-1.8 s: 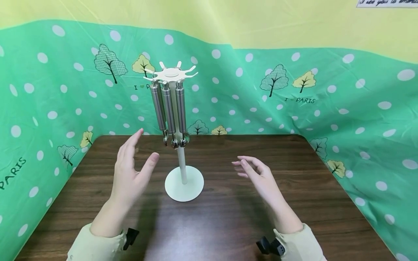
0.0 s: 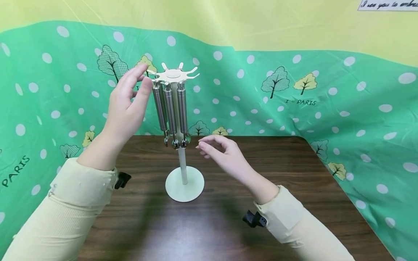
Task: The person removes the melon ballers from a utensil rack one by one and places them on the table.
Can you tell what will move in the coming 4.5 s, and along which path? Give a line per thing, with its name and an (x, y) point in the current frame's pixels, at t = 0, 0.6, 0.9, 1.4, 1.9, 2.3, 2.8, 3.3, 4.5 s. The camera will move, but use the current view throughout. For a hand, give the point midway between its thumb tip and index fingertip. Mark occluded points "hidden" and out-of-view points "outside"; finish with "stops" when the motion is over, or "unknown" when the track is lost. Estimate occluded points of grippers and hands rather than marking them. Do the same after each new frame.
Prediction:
steel melon baller: (182, 115) (182, 115) (182, 114) (182, 114) (184, 114) (192, 117) (207, 120) (216, 127) (223, 144)
right hand: (206, 144) (195, 130) (191, 126) (187, 128) (189, 128) (196, 131) (210, 135) (219, 141) (227, 153)

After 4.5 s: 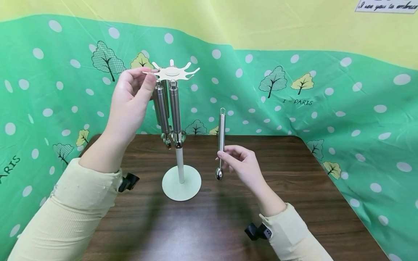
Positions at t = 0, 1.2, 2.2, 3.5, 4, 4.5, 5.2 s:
steel melon baller: (221, 144) (222, 163) (219, 176) (218, 185) stops
right hand: (226, 153) (227, 170) (225, 181) (222, 188) stops

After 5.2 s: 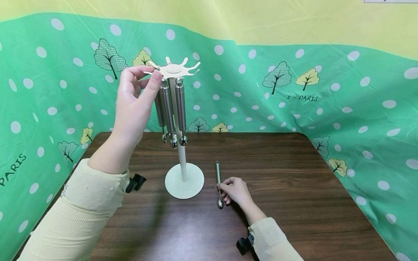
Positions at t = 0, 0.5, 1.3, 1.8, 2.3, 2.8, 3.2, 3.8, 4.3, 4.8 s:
left hand: (161, 72) (161, 72) (161, 72) (161, 70) (160, 64) (161, 64) (163, 63) (162, 64) stops
right hand: (226, 187) (226, 186) (226, 186) (227, 176) (223, 166) (217, 156) (213, 145) (204, 127) (194, 115) (186, 112)

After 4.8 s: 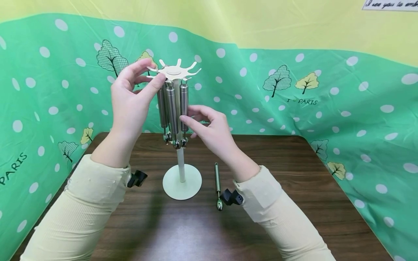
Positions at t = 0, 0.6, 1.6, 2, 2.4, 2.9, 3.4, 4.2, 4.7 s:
steel melon baller: (184, 112) (186, 117) (193, 114) (198, 117) (205, 125) (214, 134) (218, 144) (228, 158) (232, 165)
left hand: (163, 65) (159, 58) (163, 59) (161, 61) (160, 65) (161, 67) (162, 70) (166, 73) (168, 73)
right hand: (188, 113) (188, 116) (196, 115) (201, 119) (208, 126) (218, 134) (223, 143) (234, 155) (238, 161)

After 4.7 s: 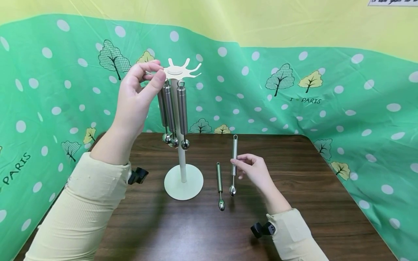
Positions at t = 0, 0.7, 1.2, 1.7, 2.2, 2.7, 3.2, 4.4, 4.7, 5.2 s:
steel melon baller: (234, 165) (236, 173) (235, 179) (235, 183) stops
right hand: (240, 161) (242, 168) (241, 173) (240, 177) (239, 179) (239, 180) (239, 181) (239, 181) (240, 177) (234, 167)

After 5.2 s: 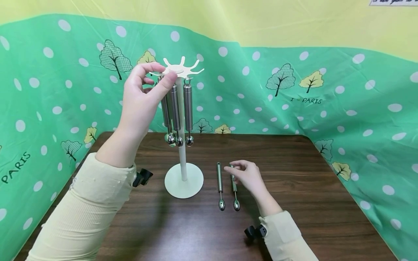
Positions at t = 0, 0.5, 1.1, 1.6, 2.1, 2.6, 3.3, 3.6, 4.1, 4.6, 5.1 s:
steel melon baller: (188, 112) (188, 112) (188, 112) (188, 112) (188, 112) (188, 112) (188, 110) (188, 111) (191, 112) (195, 117) (201, 115)
left hand: (175, 71) (178, 72) (175, 71) (162, 65) (155, 60) (156, 62) (160, 66) stops
right hand: (234, 167) (226, 159) (215, 152) (210, 141) (208, 130) (202, 122) (194, 119) (193, 120) (197, 121) (203, 124) (207, 123)

